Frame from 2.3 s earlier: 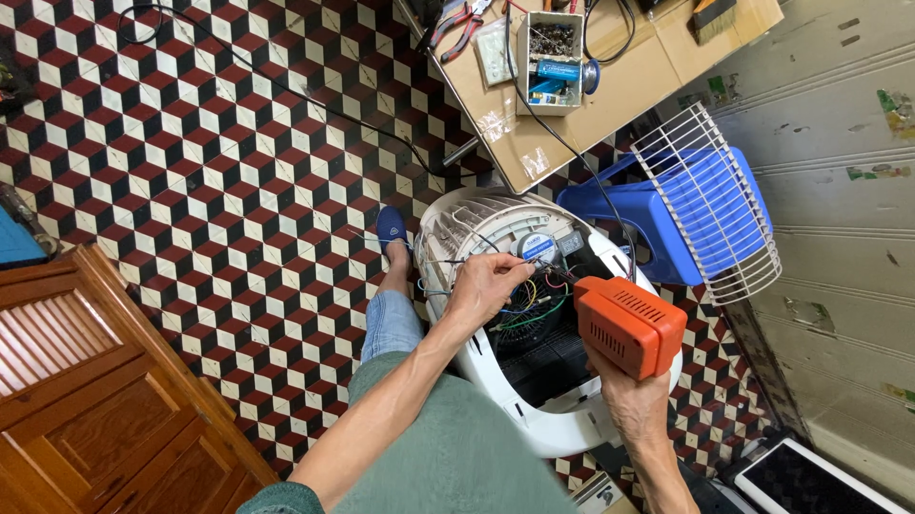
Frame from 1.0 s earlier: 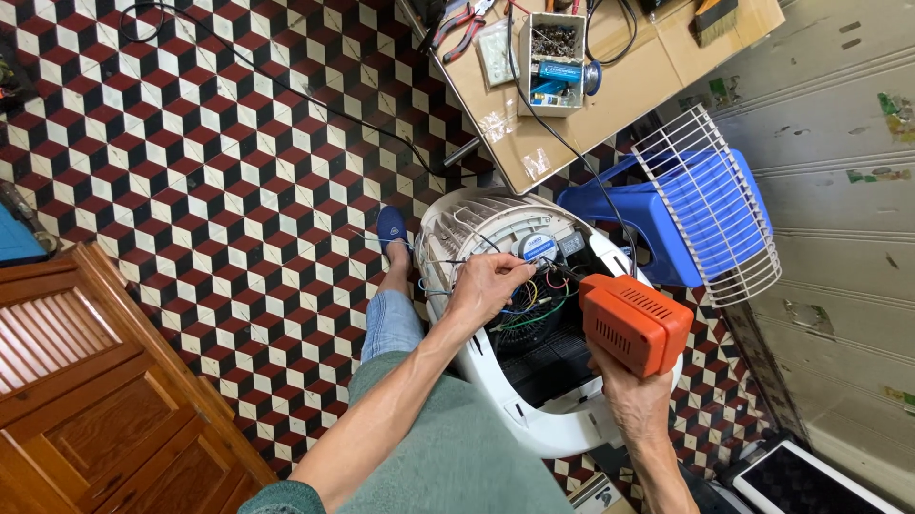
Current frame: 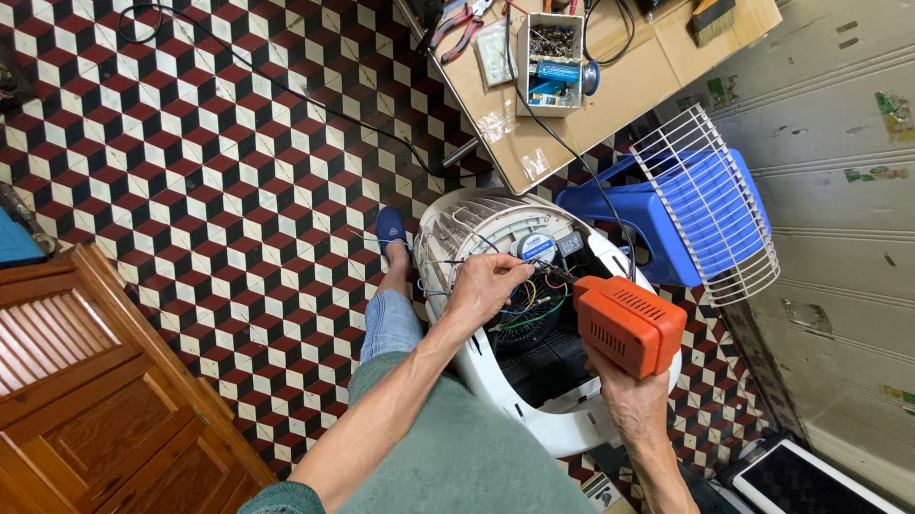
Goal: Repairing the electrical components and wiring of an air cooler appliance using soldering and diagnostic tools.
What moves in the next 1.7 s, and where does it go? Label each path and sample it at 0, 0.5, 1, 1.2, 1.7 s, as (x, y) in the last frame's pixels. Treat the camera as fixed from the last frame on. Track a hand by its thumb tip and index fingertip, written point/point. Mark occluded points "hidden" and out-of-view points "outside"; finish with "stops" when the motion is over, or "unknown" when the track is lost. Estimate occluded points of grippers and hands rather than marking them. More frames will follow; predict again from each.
orange soldering gun: (628, 326) (633, 321) (651, 321) (676, 321) (687, 323)
right hand: (589, 347)/(599, 327) (592, 342)/(603, 326) (606, 341)/(617, 321) (628, 334)/(635, 313) (640, 330)/(641, 310)

